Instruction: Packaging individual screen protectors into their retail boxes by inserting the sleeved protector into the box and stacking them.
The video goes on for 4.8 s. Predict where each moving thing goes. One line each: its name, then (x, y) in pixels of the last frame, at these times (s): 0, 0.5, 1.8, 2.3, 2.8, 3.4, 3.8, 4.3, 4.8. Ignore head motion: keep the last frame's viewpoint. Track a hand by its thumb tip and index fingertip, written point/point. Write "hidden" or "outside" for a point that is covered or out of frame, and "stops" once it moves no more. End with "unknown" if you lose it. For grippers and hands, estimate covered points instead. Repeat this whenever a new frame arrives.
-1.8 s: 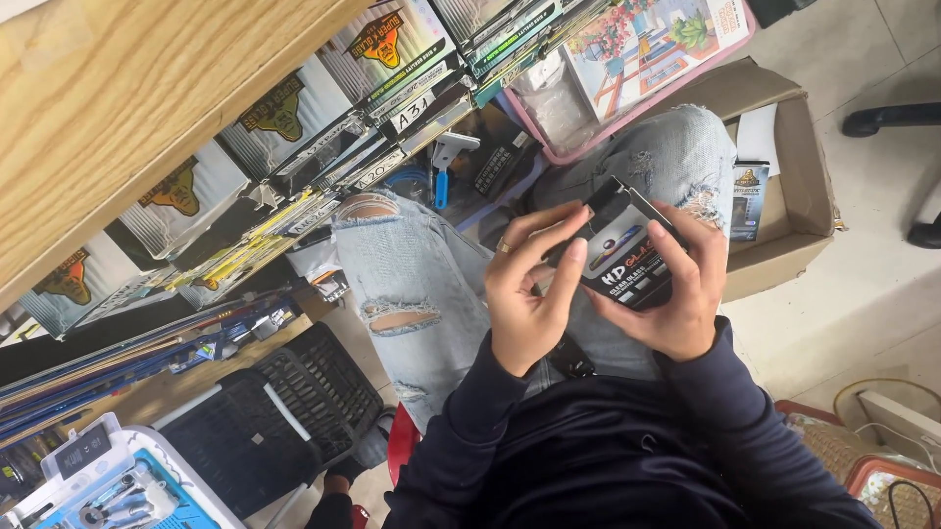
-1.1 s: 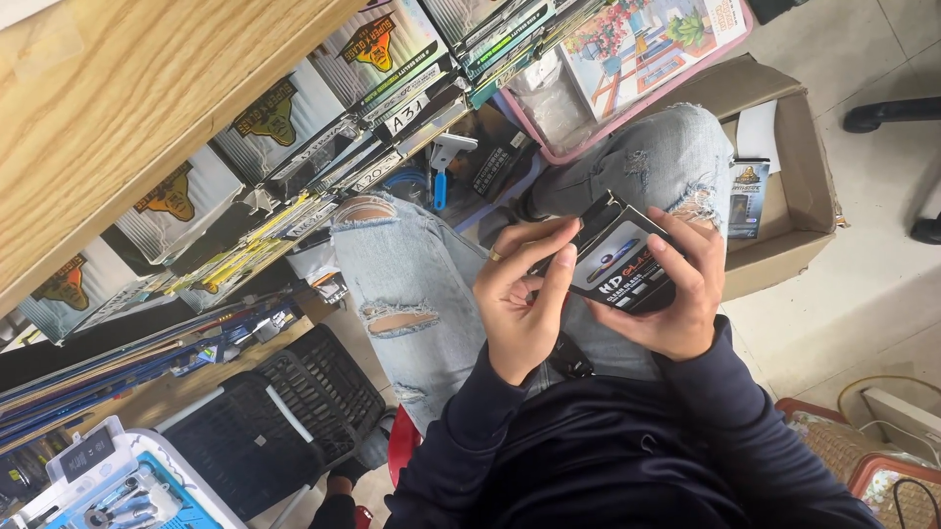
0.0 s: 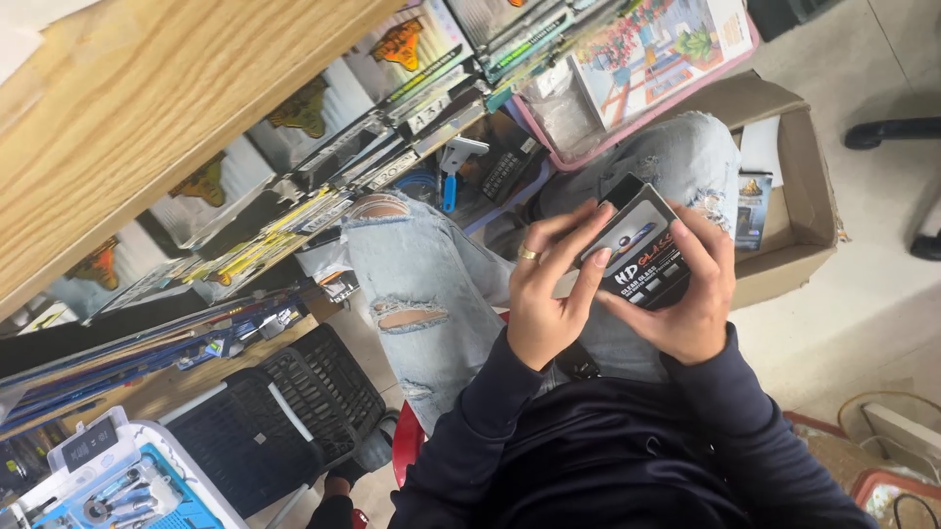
black HD Glass box: (637, 250) (614, 250) (593, 220) (603, 223) (611, 228) (642, 243) stops
left hand: (603, 247)/(604, 212) (560, 222)/(548, 199) (521, 222)/(486, 179) (527, 226)/(489, 182) (540, 240)/(501, 197) (597, 274)/(536, 244) (602, 275)/(542, 249) (599, 272)/(552, 249) (601, 265)/(549, 241)
right hand: (596, 288)/(678, 217) (795, 245)/(774, 231) (690, 229)/(708, 188) (714, 227)/(725, 191) (721, 226)/(718, 201) (760, 204)/(749, 195) (762, 202)/(747, 210) (760, 199)/(751, 224) (754, 201)/(750, 228)

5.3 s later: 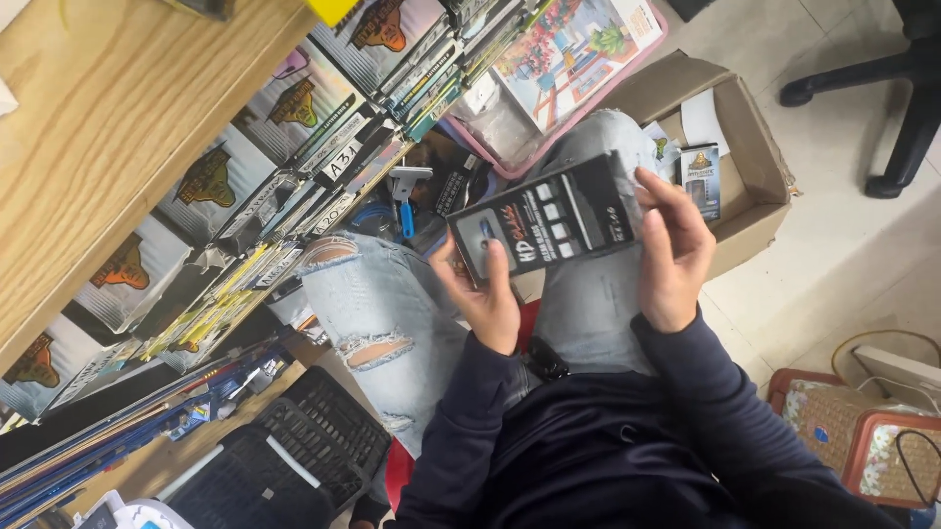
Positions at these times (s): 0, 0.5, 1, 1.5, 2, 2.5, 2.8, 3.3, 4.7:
black HD Glass box: (544, 222) (534, 218) (535, 221) (518, 228) (369, 358) (203, 449) (169, 429) (182, 388) hidden
left hand: (492, 243)/(454, 236) (489, 243)/(450, 237) (503, 247)/(457, 241) (491, 255)/(439, 250) (354, 390)/(340, 364) (211, 503)/(237, 474) (213, 452)/(201, 465) (221, 416)/(218, 423) (358, 258)/(362, 260)
right hand: (646, 209)/(648, 171) (623, 200)/(628, 183) (648, 204)/(621, 209) (603, 223)/(606, 212) (408, 323)/(394, 300) (371, 372)/(352, 372) (373, 364)/(352, 365) (374, 363)/(354, 364) (642, 204)/(633, 184)

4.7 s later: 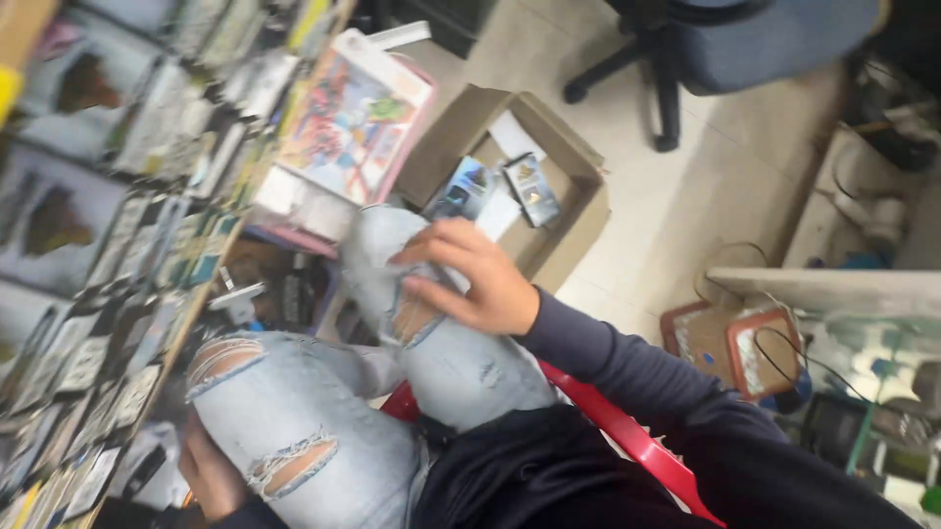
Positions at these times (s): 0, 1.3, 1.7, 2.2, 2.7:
silver anti-static screen protector box: (465, 191) (461, 198) (462, 201) (484, 192) (493, 157)
left hand: (194, 411)/(209, 405) (315, 271)/(308, 260) (357, 225)/(362, 212) (364, 222)/(375, 213) (436, 211)/(439, 192)
right hand: (406, 285)/(394, 268) (462, 211)/(476, 220) (452, 224)/(470, 231) (485, 213)/(492, 213) (521, 190)/(496, 171)

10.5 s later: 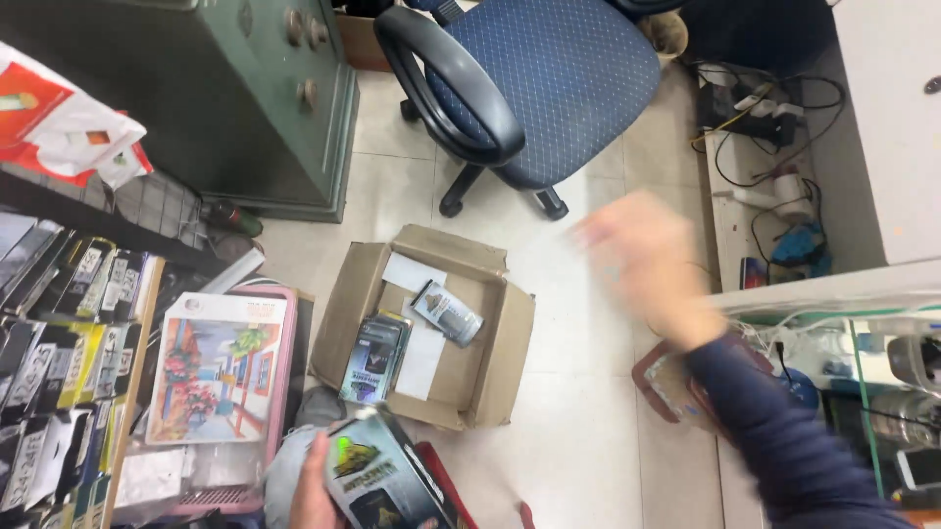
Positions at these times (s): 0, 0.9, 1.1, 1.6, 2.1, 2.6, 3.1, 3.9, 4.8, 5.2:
silver anti-static screen protector box: (382, 482) outside outside outside outside outside outside outside outside outside
left hand: (319, 436)/(359, 429) outside outside outside outside outside outside outside outside outside
right hand: (615, 228)/(600, 230) outside outside/(256, 520) (278, 521)/(253, 487) (325, 458)/(310, 436) (309, 468)/(282, 473) (288, 498)/(259, 503) outside outside/(265, 515) outside/(270, 521)

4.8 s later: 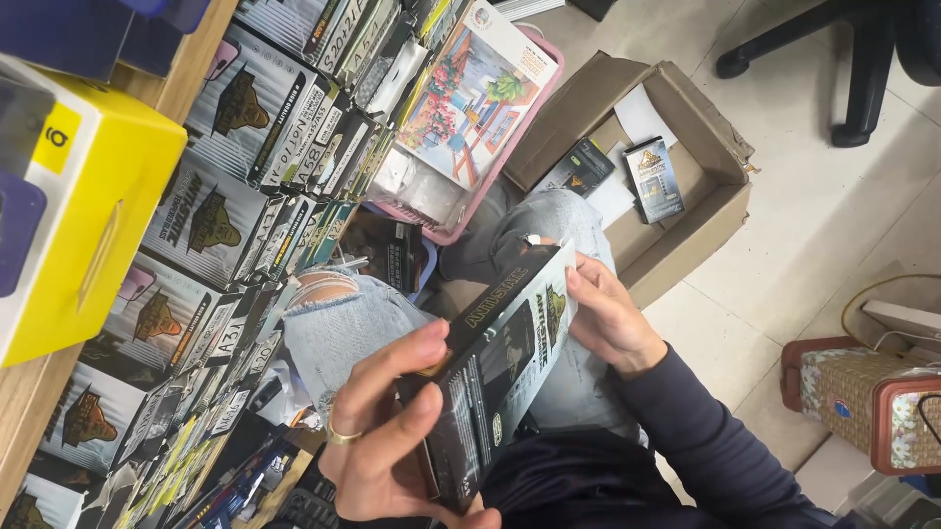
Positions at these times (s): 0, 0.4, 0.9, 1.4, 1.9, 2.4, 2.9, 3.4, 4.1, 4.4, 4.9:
silver anti-static screen protector box: (493, 367) (480, 361) (477, 372) (478, 366) (459, 350) (446, 350) (412, 314) (546, 389) (538, 412) (517, 401) (577, 318)
stack of white-sleeved screen protectors: hidden hidden hidden hidden (571, 259) (573, 253) (655, 192) (571, 254) (477, 311) (442, 304) (379, 309)
left hand: (491, 503)/(436, 393) (465, 492)/(413, 348) (486, 502)/(404, 379) (506, 499)/(405, 390) (462, 495)/(368, 362) (437, 484)/(347, 349) (254, 332)/(296, 242) (520, 302)/(516, 255) (530, 346)/(478, 269) (493, 334)/(432, 258) (412, 338)/(345, 266)
right hand: (565, 278)/(526, 249) (558, 288)/(522, 257) (566, 275)/(533, 255) (561, 293)/(531, 254) (573, 267)/(542, 258) (579, 267)/(559, 227) (680, 200)/(653, 163) (608, 241)/(589, 215) (515, 296)/(514, 267) (528, 296)/(521, 246) (587, 295)/(581, 251)

